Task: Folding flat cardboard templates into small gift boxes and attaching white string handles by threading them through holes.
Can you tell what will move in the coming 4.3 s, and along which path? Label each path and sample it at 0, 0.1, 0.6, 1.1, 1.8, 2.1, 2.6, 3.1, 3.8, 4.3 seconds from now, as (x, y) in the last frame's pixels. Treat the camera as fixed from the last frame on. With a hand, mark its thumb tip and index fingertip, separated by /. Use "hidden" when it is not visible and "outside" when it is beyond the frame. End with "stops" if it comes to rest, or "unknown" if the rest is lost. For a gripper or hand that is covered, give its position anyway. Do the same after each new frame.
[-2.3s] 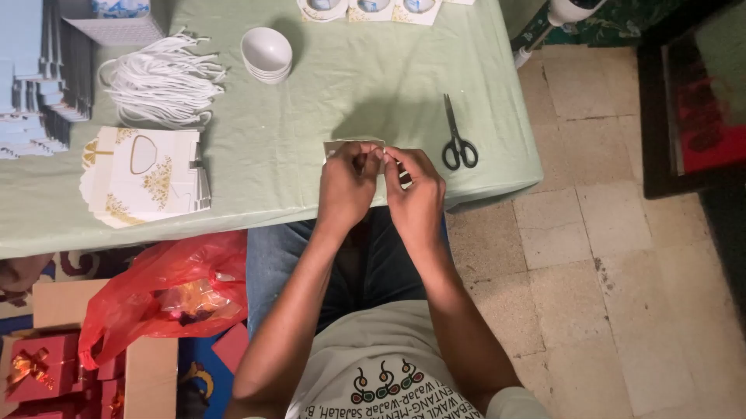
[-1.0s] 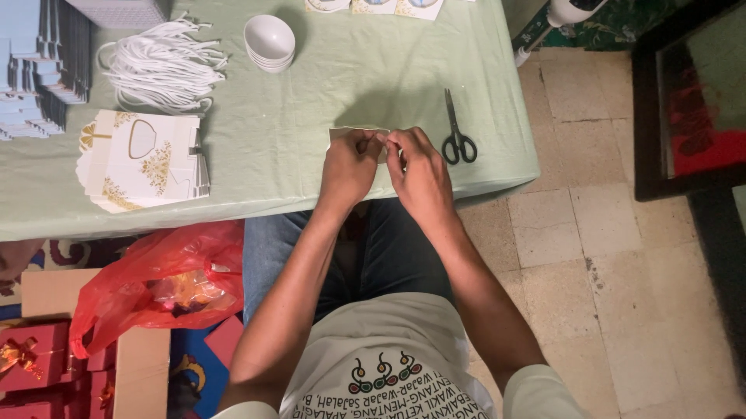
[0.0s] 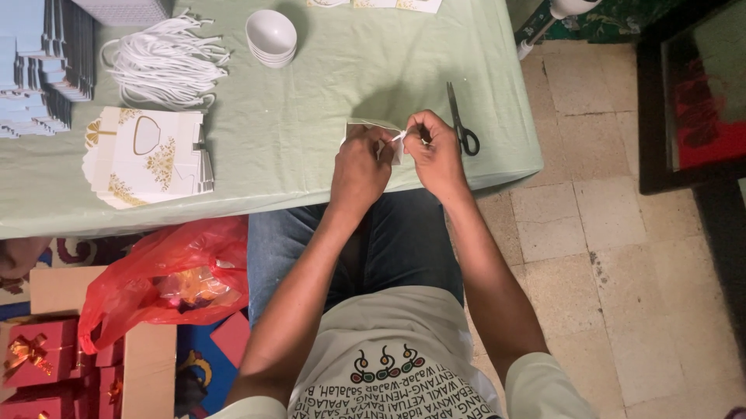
white and gold gift box: (374, 140) (373, 140) (373, 136) (383, 123) (341, 75) (340, 76) (356, 81) (357, 86) (347, 79) (347, 79)
white string handle: (400, 137) (399, 135) (392, 154) (403, 152) (354, 108) (338, 110) (349, 113) (352, 116) (343, 112) (343, 112)
left hand: (389, 145)/(392, 144) (388, 144)/(391, 143) (383, 133)/(384, 131) (376, 130)/(369, 108) (339, 89)/(342, 68) (316, 79)/(295, 67) (337, 107)/(327, 76) (344, 118)/(326, 78) (263, 132)/(263, 118) outside
right hand: (410, 136)/(407, 137) (411, 134)/(407, 139) (402, 147)/(396, 143) (417, 149)/(412, 151) (361, 124)/(384, 83) (369, 98)/(388, 71) (378, 85)/(378, 73) (380, 94)/(389, 87) (301, 146)/(302, 138) outside

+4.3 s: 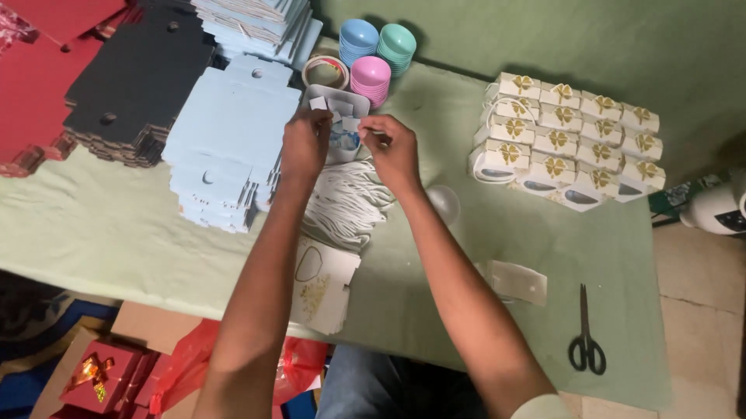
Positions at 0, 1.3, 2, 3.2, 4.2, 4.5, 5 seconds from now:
small blue and white packet: hidden hidden (412, 132) (518, 226) (519, 288) (530, 306) (556, 327)
small white bowl: (442, 204) (442, 204) (442, 204) (441, 207) (525, 289) (542, 310) (563, 325)
left hand: (325, 117)/(331, 113) (326, 116)/(328, 119) (404, 145)/(410, 135) (431, 193)/(432, 188) (509, 275)/(502, 272) (529, 301)/(523, 297) (546, 312)/(537, 304)
right hand: (362, 131)/(362, 120) (361, 121)/(354, 114) (419, 129)/(418, 125) (525, 223)/(521, 219) (531, 288)/(533, 286) (543, 307)/(543, 304) (571, 328)/(591, 338)

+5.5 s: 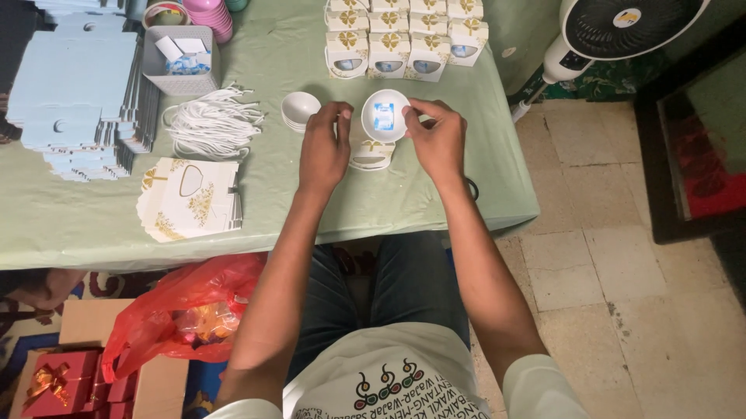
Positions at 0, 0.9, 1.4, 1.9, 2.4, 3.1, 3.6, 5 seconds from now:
small blue and white packet: (384, 115) (372, 121) (373, 130) (373, 140) hidden hidden (370, 149) (376, 148)
small white bowl: (386, 115) (374, 124) (373, 131) (374, 138) (374, 139) (371, 139) (368, 141) (376, 140)
left hand: (344, 110)/(352, 111) (360, 145)/(352, 127) (354, 128)/(361, 114) (358, 143)/(367, 134) (359, 154)/(365, 143) (365, 154)/(366, 144) (352, 150)/(351, 147) (372, 120)/(374, 100)
right hand: (408, 111)/(407, 101) (394, 117)/(394, 109) (392, 129)/(389, 122) (389, 139)/(385, 135) (389, 141)/(387, 129) (380, 150)/(384, 144) (377, 154)/(385, 154) (387, 154)/(388, 154)

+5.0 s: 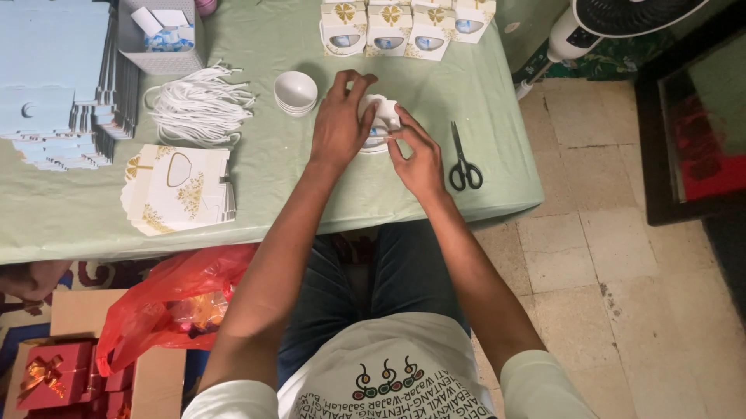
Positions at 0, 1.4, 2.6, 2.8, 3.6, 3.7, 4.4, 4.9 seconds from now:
white and gold gift box: (377, 126) (370, 126) (370, 124) (369, 124) (371, 126) (370, 126) (361, 167) (360, 167)
left hand: (372, 103)/(374, 80) (348, 116)/(346, 102) (360, 116)/(355, 127) (368, 124)/(355, 127) (369, 128)/(346, 112) (370, 124)/(344, 98) (352, 163)/(339, 148) (354, 172)/(333, 149)
right hand: (389, 139)/(389, 139) (378, 137)/(391, 136) (378, 122)/(382, 123) (379, 121)/(384, 119) (374, 123)/(382, 110) (374, 123)/(383, 111) (362, 169)/(371, 158) (364, 173)/(382, 155)

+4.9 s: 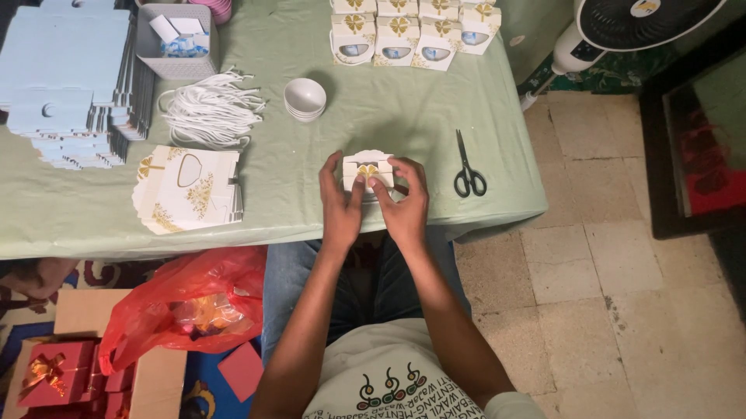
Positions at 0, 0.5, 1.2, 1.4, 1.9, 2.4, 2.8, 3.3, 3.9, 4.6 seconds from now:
left hand: (361, 178)/(341, 154) (365, 177)/(362, 163) (365, 179)/(364, 177) (367, 179)/(364, 177) (367, 180)/(366, 178) (379, 181)/(361, 175) (380, 176)/(359, 176) (373, 184)/(351, 171) (372, 186)/(340, 176) (365, 180)/(356, 168)
right hand: (370, 179)/(389, 161) (368, 180)/(380, 159) (367, 185)/(384, 162) (368, 185)/(376, 161) (372, 184)/(375, 168) (382, 169)/(373, 168) (350, 161)/(369, 151) (388, 166)/(348, 163) (386, 166)/(351, 173) (379, 176)/(370, 164)

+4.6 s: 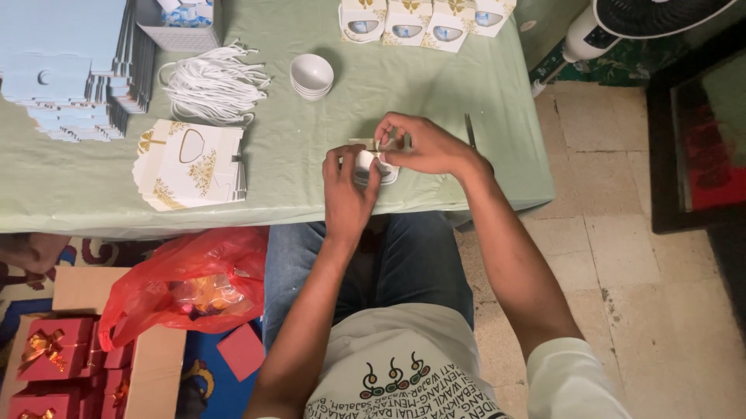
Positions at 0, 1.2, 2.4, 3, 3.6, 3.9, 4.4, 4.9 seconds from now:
white string handle: (385, 182) hidden hidden hidden (369, 180) (368, 179) (379, 176) (382, 177)
left hand: (374, 162)/(364, 149) (381, 160)/(368, 152) (386, 160)/(367, 150) (387, 166)/(369, 149) (375, 141)/(384, 136) (378, 138)/(381, 132) (385, 159)/(370, 121) (377, 157)/(365, 148)
right hand: (389, 157)/(379, 145) (376, 146)/(370, 146) (381, 147)/(371, 129) (386, 151)/(386, 130) (387, 152)/(393, 146) (390, 155)/(387, 150) (385, 154)/(385, 149) (390, 159)/(367, 135)

